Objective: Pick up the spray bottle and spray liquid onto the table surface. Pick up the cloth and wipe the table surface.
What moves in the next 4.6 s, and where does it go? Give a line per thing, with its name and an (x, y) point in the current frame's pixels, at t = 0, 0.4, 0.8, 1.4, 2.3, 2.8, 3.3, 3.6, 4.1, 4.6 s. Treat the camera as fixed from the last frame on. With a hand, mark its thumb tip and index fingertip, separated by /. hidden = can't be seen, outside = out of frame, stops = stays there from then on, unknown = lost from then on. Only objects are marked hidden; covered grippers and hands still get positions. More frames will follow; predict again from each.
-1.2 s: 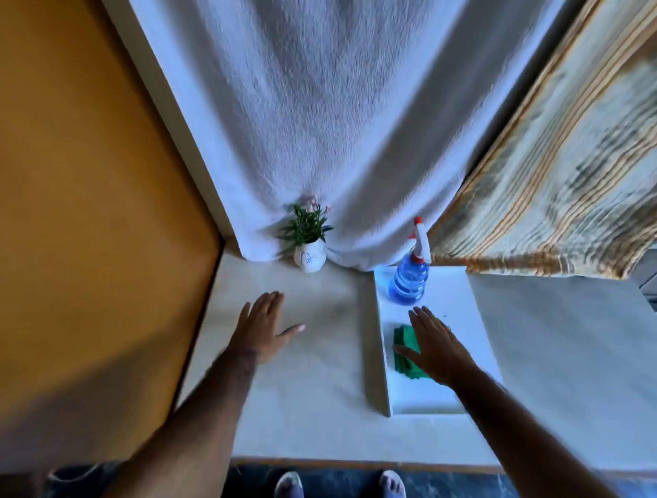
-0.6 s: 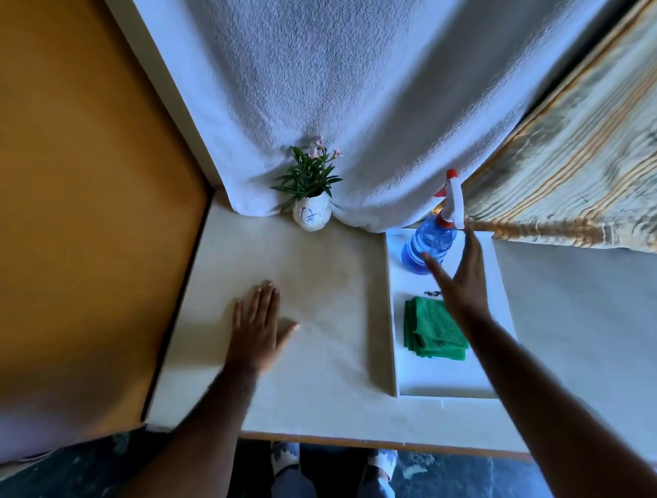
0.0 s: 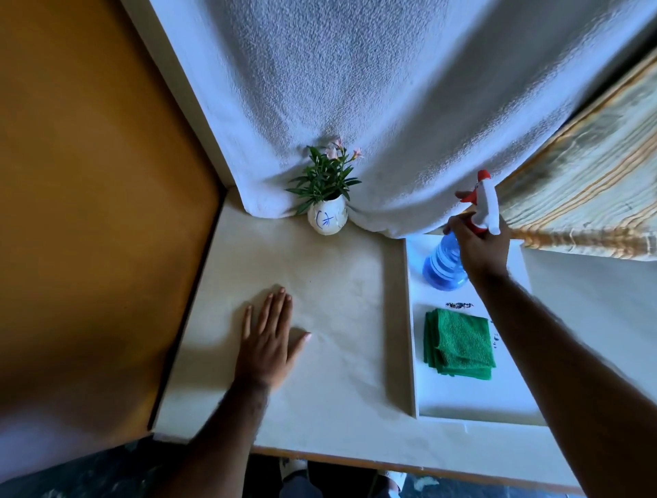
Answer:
blue spray bottle with white and red trigger: (458, 246) (376, 295) (358, 297) (367, 291) (454, 246) (459, 246) stops
folded green cloth: (459, 343) (459, 343) (459, 343) (459, 343) (459, 343) (459, 343) (452, 335) (341, 287) (310, 229) (305, 247)
right hand: (454, 226)/(456, 206) (357, 259)/(350, 247) (322, 247)/(335, 260) (348, 254)/(344, 248) (450, 217)/(457, 204) (432, 356)/(455, 309) (475, 353)/(451, 313) (348, 296)/(332, 283) (314, 244)/(301, 236) (327, 251)/(296, 246)

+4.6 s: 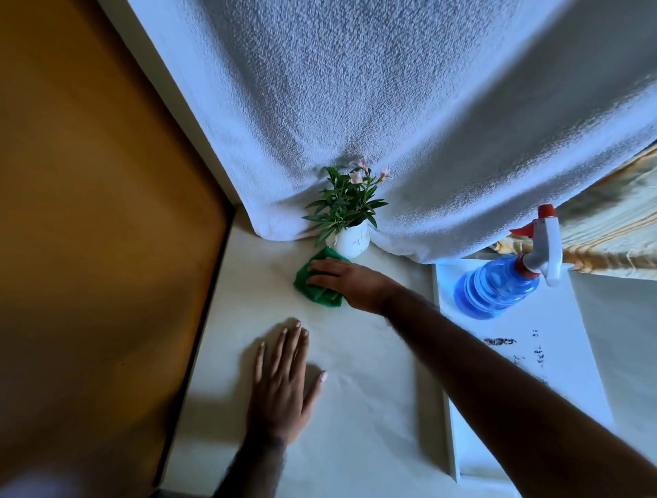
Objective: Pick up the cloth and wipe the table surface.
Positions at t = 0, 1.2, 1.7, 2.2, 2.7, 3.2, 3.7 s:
folded green cloth: (323, 277) (313, 281) (353, 270) (336, 270) (321, 275) (326, 297) (499, 384)
right hand: (347, 280)/(313, 275) (341, 281)/(307, 273) (361, 281)/(341, 273) (345, 272)/(324, 274) (346, 277)/(313, 270) (355, 303)/(318, 288) (518, 391)/(486, 357)

